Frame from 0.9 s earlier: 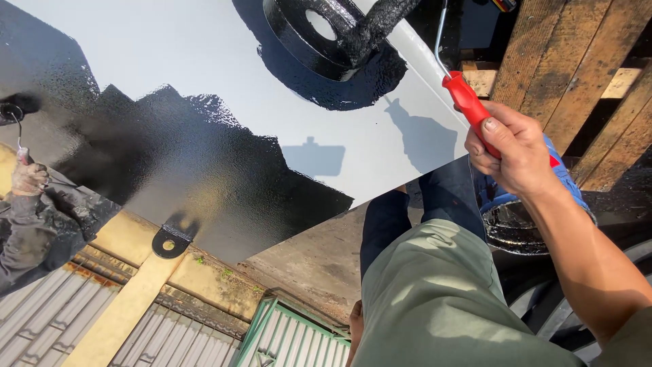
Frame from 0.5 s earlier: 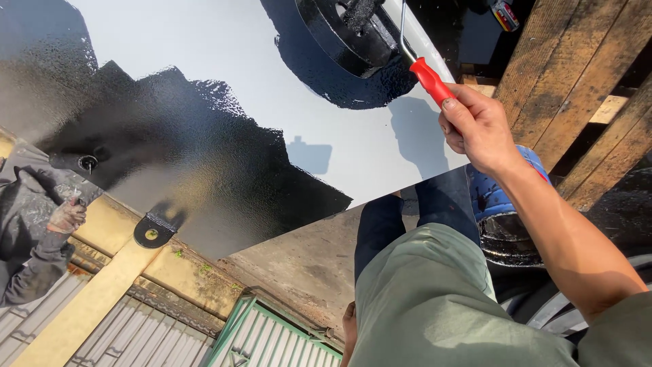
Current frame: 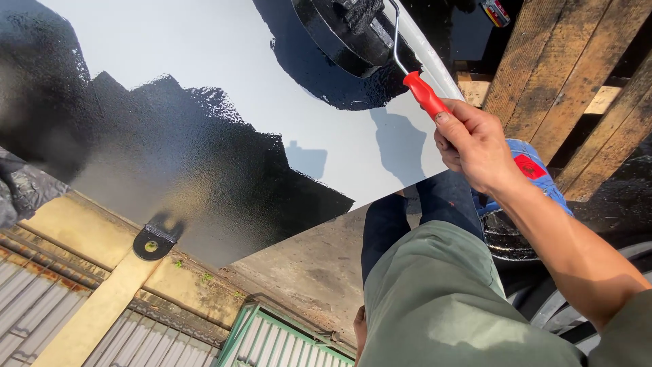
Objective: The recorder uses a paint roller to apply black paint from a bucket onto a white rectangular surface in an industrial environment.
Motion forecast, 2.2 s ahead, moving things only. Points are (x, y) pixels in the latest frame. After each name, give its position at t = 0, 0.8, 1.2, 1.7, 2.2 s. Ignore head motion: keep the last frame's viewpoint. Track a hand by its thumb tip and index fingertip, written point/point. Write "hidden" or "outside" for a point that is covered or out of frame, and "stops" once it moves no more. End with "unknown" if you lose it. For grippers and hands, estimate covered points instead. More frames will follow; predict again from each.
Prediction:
paint roller with red handle: (414, 82) (455, 20) (460, 100) (364, 105) (323, 92)
left hand: (368, 308)/(374, 304) (366, 296)/(371, 295) (365, 289)/(371, 285) (350, 272)/(355, 267) (334, 270)/(339, 265)
right hand: (441, 114)/(426, 107) (457, 62)/(469, 25) (472, 139)/(484, 107) (368, 143)/(382, 123) (319, 106)/(327, 88)

